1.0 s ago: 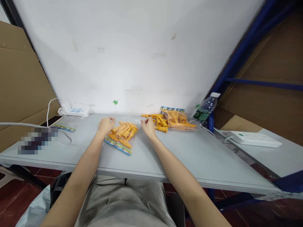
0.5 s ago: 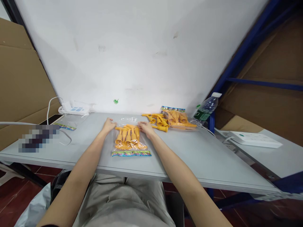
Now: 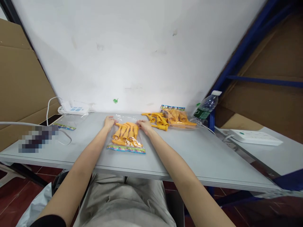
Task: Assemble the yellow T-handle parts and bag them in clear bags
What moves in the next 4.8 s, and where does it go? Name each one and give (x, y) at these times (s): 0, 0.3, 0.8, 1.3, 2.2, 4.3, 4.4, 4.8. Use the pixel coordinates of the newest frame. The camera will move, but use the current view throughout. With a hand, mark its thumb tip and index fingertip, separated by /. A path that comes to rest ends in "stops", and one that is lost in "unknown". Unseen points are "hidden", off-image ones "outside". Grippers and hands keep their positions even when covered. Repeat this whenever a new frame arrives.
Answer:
clear bag of yellow T-handle parts: (126, 135) (127, 133) (127, 135) (129, 137) (128, 139) (179, 114) stops
left hand: (116, 121)/(113, 116) (117, 119)/(116, 116) (119, 119)/(117, 119) (117, 123)/(118, 123) (116, 122)/(119, 124) (109, 121)/(111, 117) stops
right hand: (138, 121)/(138, 121) (138, 121)/(139, 121) (138, 122)/(137, 120) (140, 125)/(140, 123) (134, 128)/(136, 123) (190, 111)/(195, 108) (192, 111)/(200, 108) (164, 112)/(162, 107)

